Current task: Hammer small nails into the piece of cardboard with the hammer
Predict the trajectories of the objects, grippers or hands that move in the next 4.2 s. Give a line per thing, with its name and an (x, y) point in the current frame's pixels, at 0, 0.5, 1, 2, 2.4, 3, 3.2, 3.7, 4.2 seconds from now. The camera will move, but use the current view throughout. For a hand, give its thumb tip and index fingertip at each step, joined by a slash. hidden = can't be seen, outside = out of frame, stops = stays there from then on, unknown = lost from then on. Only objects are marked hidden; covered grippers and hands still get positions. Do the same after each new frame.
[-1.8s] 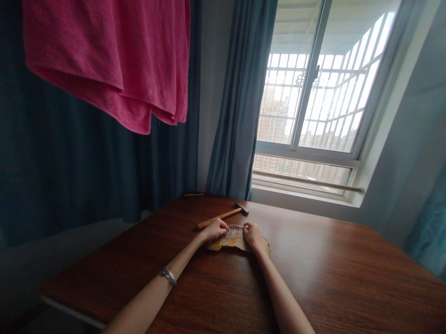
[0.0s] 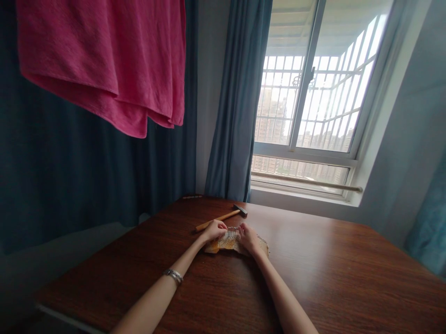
left hand: (226, 232)/(228, 232) (227, 234)/(229, 234) (228, 234)/(229, 235) (225, 228)/(225, 229) (227, 228)/(227, 229) (228, 241)/(230, 241) (228, 240)/(230, 241) (228, 227)/(228, 228) (222, 230)/(222, 231)
right hand: (241, 227)/(239, 230) (240, 226)/(240, 229) (240, 228)/(238, 229) (236, 242)/(235, 242) (237, 235)/(236, 236) (241, 231)/(238, 233) (242, 231)/(238, 229) (237, 237)/(234, 237) (234, 241)/(233, 241)

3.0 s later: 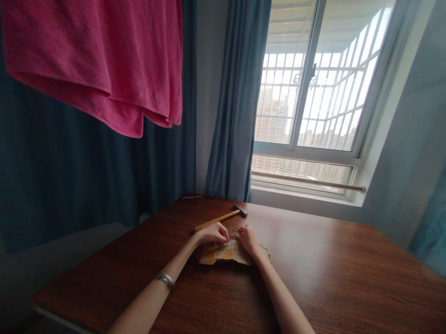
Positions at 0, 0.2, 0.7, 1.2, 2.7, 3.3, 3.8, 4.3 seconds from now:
left hand: (227, 242)/(229, 243) (227, 241)/(229, 242) (227, 228)/(227, 229) (220, 231)/(221, 232) (228, 244)/(230, 243) (232, 236)/(231, 236) (232, 231)/(227, 235) (231, 244)/(227, 240)
right hand: (241, 232)/(237, 234) (241, 232)/(237, 230) (236, 238)/(233, 239) (233, 242)/(232, 242) (238, 232)/(239, 238) (238, 234)/(238, 238) (237, 234)/(238, 239) (236, 237)/(235, 238)

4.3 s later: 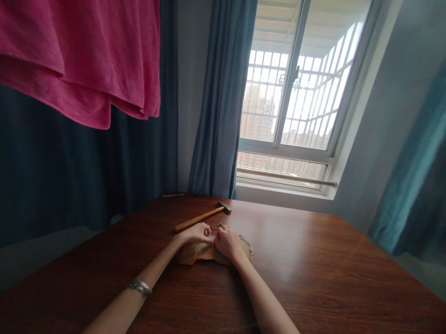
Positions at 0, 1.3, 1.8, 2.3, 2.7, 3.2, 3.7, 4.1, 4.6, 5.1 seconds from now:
torn printed cardboard piece: (213, 250) (235, 254) (251, 255) (257, 254) (254, 250) (252, 245) stops
left hand: (213, 242)/(209, 238) (231, 251)/(229, 241) (246, 252)/(244, 242) (249, 263)/(253, 234) (247, 263)/(250, 232) (245, 256)/(247, 233) (243, 247)/(244, 241) (227, 234)/(231, 228) (224, 233)/(227, 223) (234, 243)/(236, 227)

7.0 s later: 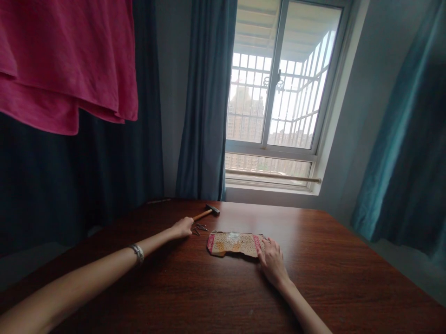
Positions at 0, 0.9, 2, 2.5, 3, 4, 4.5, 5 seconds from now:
wooden-handled hammer: (196, 218) (192, 220) (192, 220) (192, 220) (192, 220) (197, 223) (202, 221) (204, 210)
left hand: (190, 233)/(191, 231) (235, 232)/(235, 232) (233, 235)/(234, 235) stops
right hand: (261, 249)/(261, 241) (261, 249)/(262, 243) (260, 250)/(261, 244) (257, 243)/(255, 235) (177, 232)/(172, 225) (176, 236)/(191, 220) (190, 227)/(198, 223) (190, 215)/(192, 215)

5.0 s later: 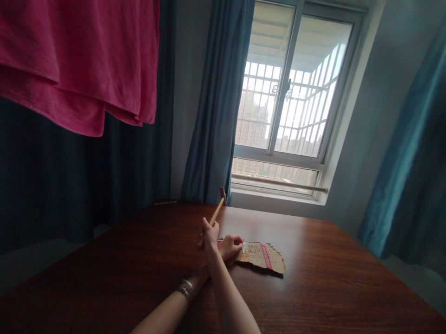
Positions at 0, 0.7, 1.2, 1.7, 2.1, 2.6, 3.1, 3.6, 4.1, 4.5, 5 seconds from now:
wooden-handled hammer: (215, 215) (265, 245) (254, 263) stops
right hand: (201, 219)/(203, 219) (262, 261)/(271, 273) (255, 289)/(248, 284) (251, 279)/(247, 273) (252, 276)/(248, 273) (254, 277)/(251, 273) (254, 276)/(251, 274) (253, 278)/(250, 275) (254, 277)/(252, 271) (257, 274)/(253, 275) (256, 271)/(251, 272)

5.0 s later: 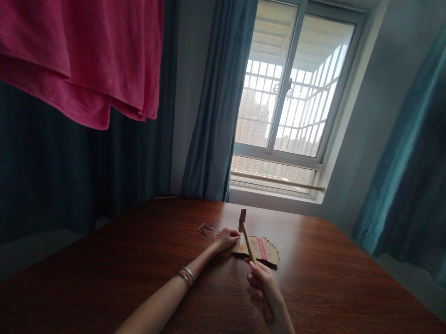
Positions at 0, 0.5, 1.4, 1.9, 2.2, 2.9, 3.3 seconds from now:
wooden-handled hammer: (251, 251) (251, 250) (278, 254) (292, 260) stops
right hand: (251, 259)/(247, 260) (251, 261)/(248, 263) (275, 267)/(277, 270) (291, 273)/(288, 271) (290, 274)/(288, 273) (294, 275)/(294, 274) (294, 276)/(295, 275)

